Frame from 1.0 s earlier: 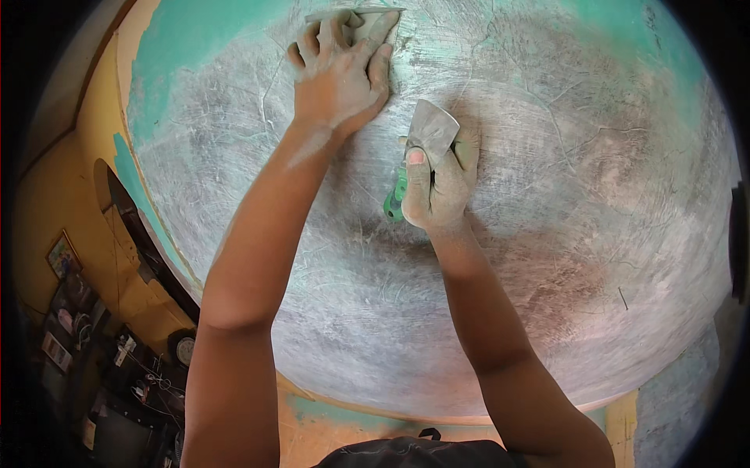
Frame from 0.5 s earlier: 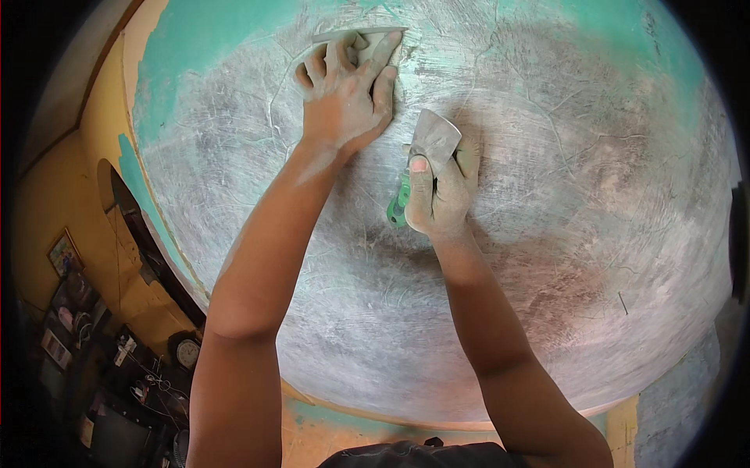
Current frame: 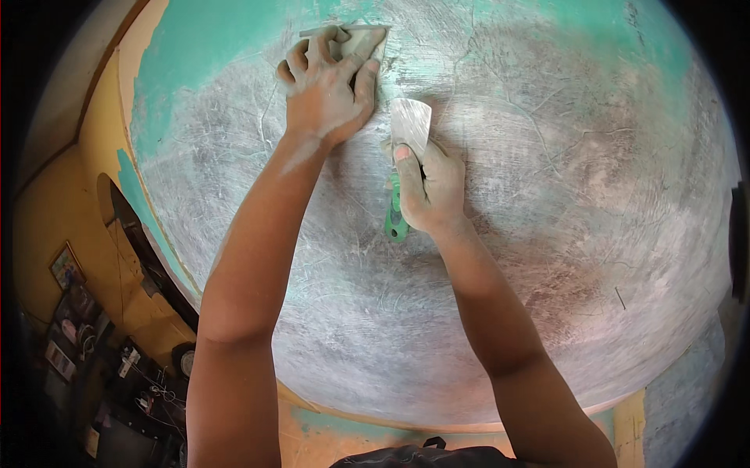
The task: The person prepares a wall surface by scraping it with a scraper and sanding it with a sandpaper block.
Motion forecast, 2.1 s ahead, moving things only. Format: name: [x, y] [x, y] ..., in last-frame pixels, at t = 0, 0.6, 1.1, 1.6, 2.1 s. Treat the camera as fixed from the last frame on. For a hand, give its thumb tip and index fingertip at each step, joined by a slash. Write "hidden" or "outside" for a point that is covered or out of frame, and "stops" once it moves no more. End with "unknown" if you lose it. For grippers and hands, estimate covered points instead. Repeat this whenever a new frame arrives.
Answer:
putty scraper with green handle: [404, 166] [458, 87] [460, 70] [460, 67] [472, 58]
flat gray sanding block: [347, 44] [351, 67] [353, 68] [355, 67] [356, 52]
left hand: [373, 69]/[381, 38] [384, 91]/[386, 57] [386, 92]/[388, 56] [389, 95]/[389, 57] [387, 77]/[385, 38]
right hand: [401, 153]/[395, 149] [433, 69]/[434, 70] [414, 48]/[425, 56] [407, 40]/[423, 57] [423, 22]/[431, 42]

